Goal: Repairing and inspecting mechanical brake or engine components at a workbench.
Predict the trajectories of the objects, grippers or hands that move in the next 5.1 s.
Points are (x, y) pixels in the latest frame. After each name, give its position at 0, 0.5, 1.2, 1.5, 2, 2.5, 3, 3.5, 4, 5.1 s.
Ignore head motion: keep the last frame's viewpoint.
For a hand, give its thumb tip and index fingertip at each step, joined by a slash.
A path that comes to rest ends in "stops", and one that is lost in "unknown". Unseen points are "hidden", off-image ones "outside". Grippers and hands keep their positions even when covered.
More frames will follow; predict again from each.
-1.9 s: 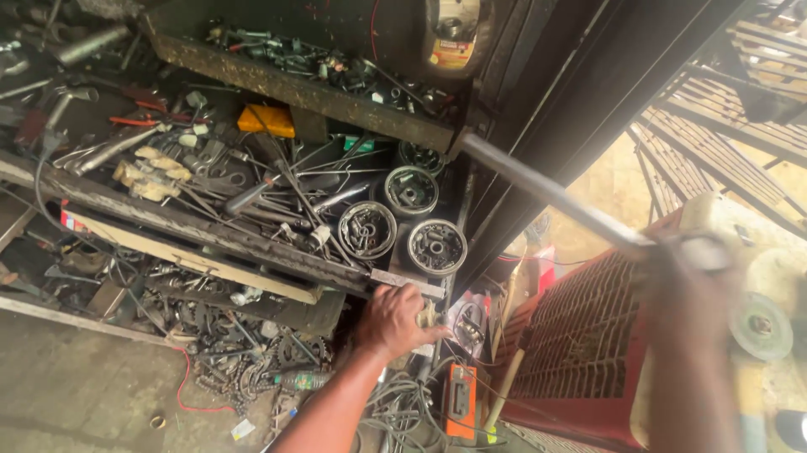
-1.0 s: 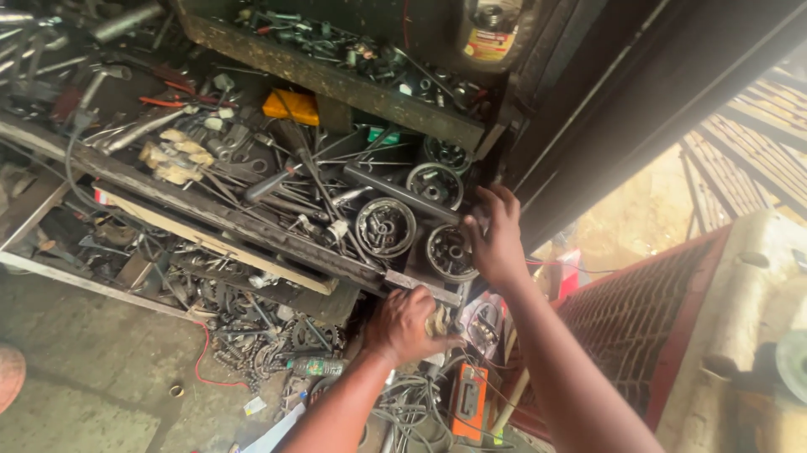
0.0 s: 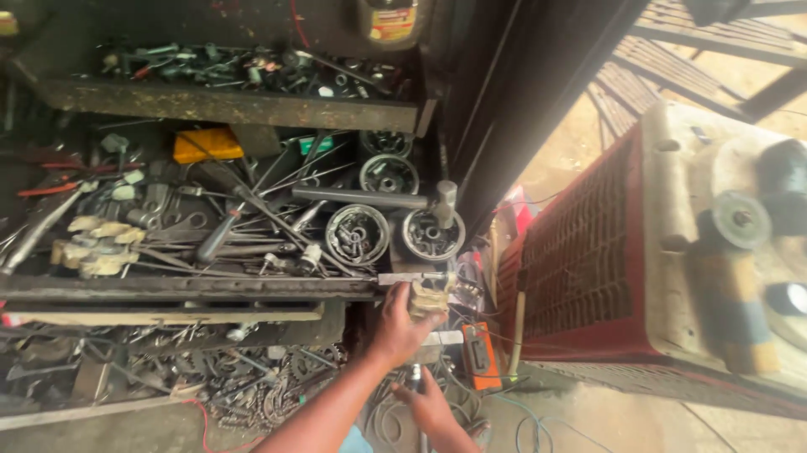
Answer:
beige brake caliper with pin: (430, 299) (438, 303) (439, 286) (439, 282) (441, 276) (434, 297) (435, 285) (433, 285) (430, 297) (440, 298)
steel vise handle rod: (415, 380) (416, 386) (411, 367) (410, 372) (406, 376) (401, 382) (439, 357) hidden hidden (402, 375)
left hand: (443, 313)/(417, 280) (444, 318)/(425, 291) (429, 302)/(426, 274) (427, 299)/(425, 272) (431, 299)/(425, 271) (423, 323)/(426, 291) (421, 307)/(419, 280) (422, 305)/(419, 279) (418, 312)/(420, 302) (429, 320)/(418, 289)
right hand: (396, 384)/(410, 365) (392, 378)/(396, 363) (391, 359)/(388, 364) (380, 359)/(387, 340) unknown

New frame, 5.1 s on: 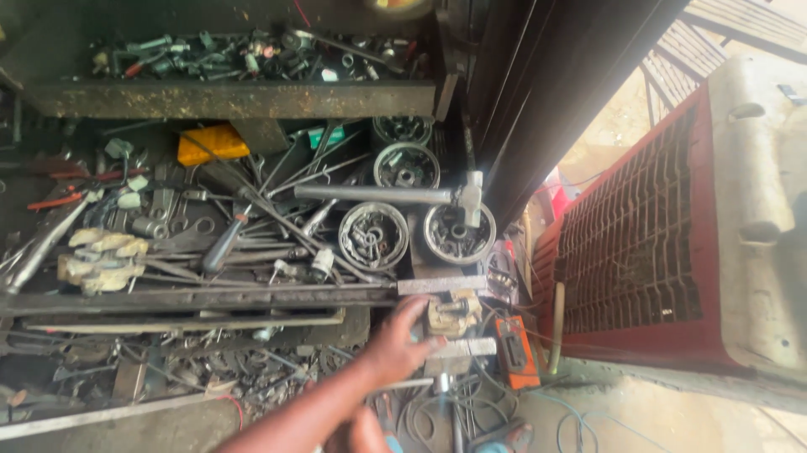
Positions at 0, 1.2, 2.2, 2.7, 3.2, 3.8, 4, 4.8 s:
steel hammer with tubular handle: (392, 195) (392, 195) (392, 195) (366, 203) (372, 198) (356, 235) (286, 283) (299, 346)
beige brake caliper with pin: (453, 313) hidden hidden hidden hidden hidden hidden (428, 331)
steel vise handle rod: (411, 384) (373, 402) (380, 410) (384, 415) stops
left hand: (440, 339)/(427, 300) (284, 377)/(275, 400) (393, 407)/(377, 430) (458, 240)/(440, 198) (465, 237)/(437, 196) (344, 284)/(323, 229) (109, 399)/(154, 330) outside/(79, 398)
right hand: (333, 449)/(326, 436) (389, 370)/(406, 350) (385, 374)/(393, 337) (413, 357)/(421, 311) (414, 354)/(424, 310) (397, 355)/(422, 293) (399, 367)/(419, 292) (406, 340)/(429, 287)

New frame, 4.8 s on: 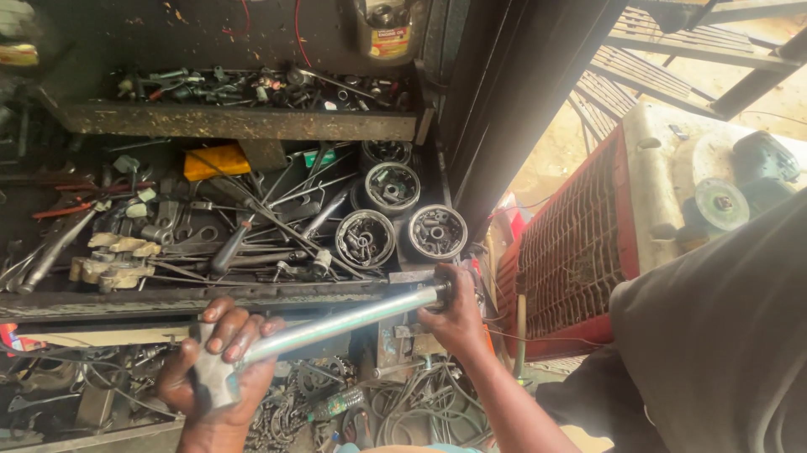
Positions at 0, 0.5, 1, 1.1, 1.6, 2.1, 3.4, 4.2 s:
steel hammer with tubular handle: (322, 328) (319, 324) (317, 325) (309, 325) (288, 306) (290, 322) (332, 310) (354, 308)
left hand: (186, 351)/(207, 322) (193, 343)/(210, 317) (190, 339)/(204, 320) (181, 339)/(195, 320) (200, 343)/(205, 315) (192, 358)/(200, 321) (228, 326)/(234, 298) (246, 318)/(255, 295)
right hand: (422, 309)/(441, 265) (420, 307)/(443, 271) (422, 309)/(444, 271) (420, 310)/(442, 271) (436, 294)/(442, 272) (429, 294)/(434, 279) (450, 290)/(463, 266) (452, 297)/(460, 272)

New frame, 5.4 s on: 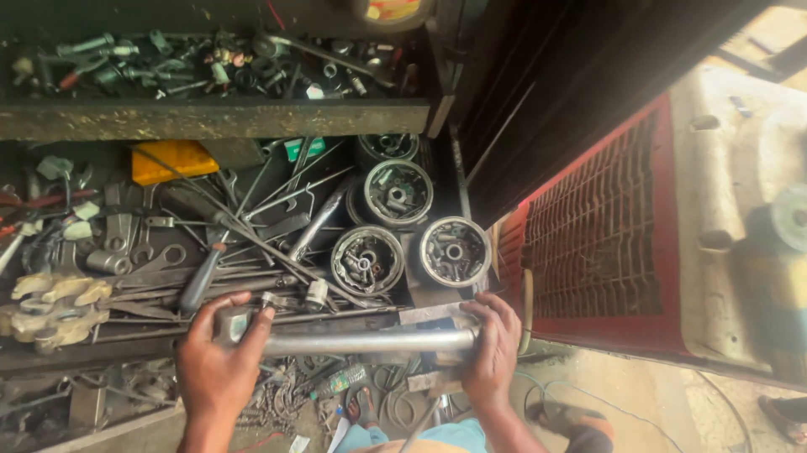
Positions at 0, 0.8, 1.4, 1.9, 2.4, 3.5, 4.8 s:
steel hammer with tubular handle: (347, 341) (348, 307) (327, 344) (212, 306) (222, 295) (210, 275) (210, 275)
beige brake caliper with pin: (451, 356) (451, 357) (451, 358) (454, 353) (451, 338) (474, 318) (444, 307)
steel vise handle rod: (421, 425) (421, 425) (421, 425) (421, 425) (421, 425) (421, 425) (450, 359)
left hand: (268, 313)/(246, 298) (315, 235)/(307, 208) (248, 337)/(230, 322) (128, 358)/(108, 366) (216, 362)/(185, 334) (476, 334)/(463, 299) (448, 338)/(433, 298)
right hand: (491, 321)/(467, 308) (478, 367)/(462, 358) (478, 333)/(479, 328) (481, 333)/(486, 323) (478, 336)/(482, 319) (477, 327)/(483, 299) (426, 358)/(420, 347)

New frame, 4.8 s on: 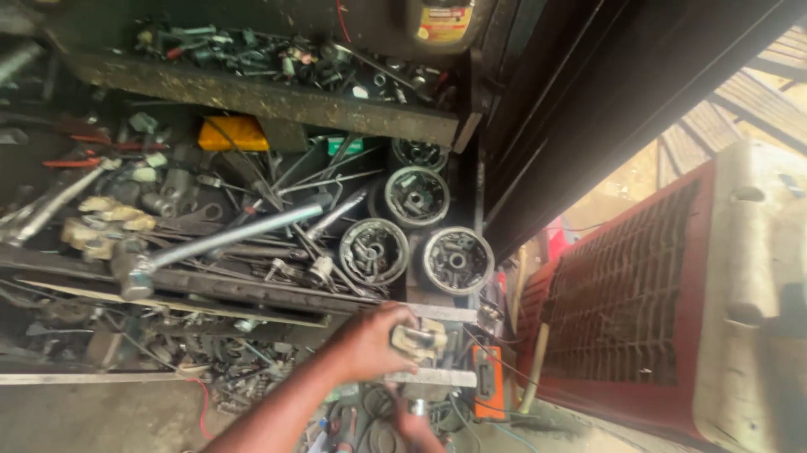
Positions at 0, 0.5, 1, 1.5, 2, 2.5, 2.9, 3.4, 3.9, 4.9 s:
beige brake caliper with pin: (419, 340) (425, 332) (425, 335) (434, 337) (429, 330) (424, 333) (427, 366) (422, 357) (423, 348) (401, 337)
steel vise handle rod: (417, 408) (439, 401) (434, 395) (382, 404) (400, 424) (424, 423) (452, 434) (417, 431) (424, 413) (417, 406)
left hand: (414, 373)/(411, 328) (427, 362)/(410, 324) (429, 361)/(413, 322) (430, 363)/(419, 322) (425, 352)/(412, 309) (441, 353)/(410, 325) (437, 373)/(413, 351) (426, 360)/(409, 342) (426, 352)/(409, 339) (342, 355)/(341, 329)
right hand: (395, 400)/(393, 387) (495, 406)/(496, 385) (476, 411)/(479, 388) (329, 447)/(326, 432) (411, 411)/(419, 420) (459, 402)/(454, 395) (513, 422)/(497, 420) (433, 423)/(445, 426) (438, 409)/(441, 409) (473, 402)/(477, 397)

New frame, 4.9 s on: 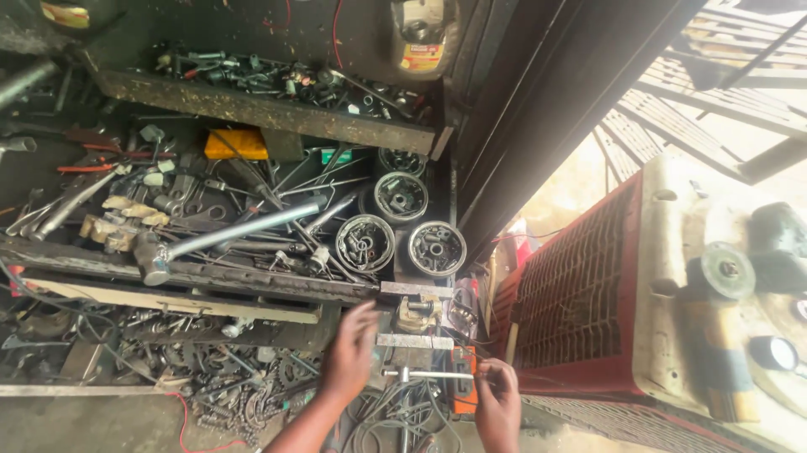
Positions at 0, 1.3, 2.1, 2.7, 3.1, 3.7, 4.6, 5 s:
steel hammer with tubular handle: (224, 234) (202, 212) (229, 284) (276, 269) (287, 272) (297, 277) (294, 273) (341, 210)
beige brake caliper with pin: (419, 312) (391, 288) (386, 283) (383, 289) (380, 296) (382, 293) (383, 297) hidden
steel vise handle rod: (431, 374) (396, 347) (396, 347) (396, 347) (396, 347) (396, 347) hidden hidden
left hand: (371, 326)/(369, 307) (158, 255)/(156, 203) (139, 279)/(137, 268) (203, 254)/(194, 236) (209, 220)/(210, 224) (227, 246)/(226, 241) (235, 228)/(229, 223) (308, 135)/(303, 119)
right hand: (478, 373)/(481, 369) (366, 291)/(416, 269) (361, 287)/(411, 264) (363, 291)/(410, 264) (361, 293)/(408, 268) (362, 292)/(409, 267) (365, 291)/(412, 267) (380, 302)/(421, 281)

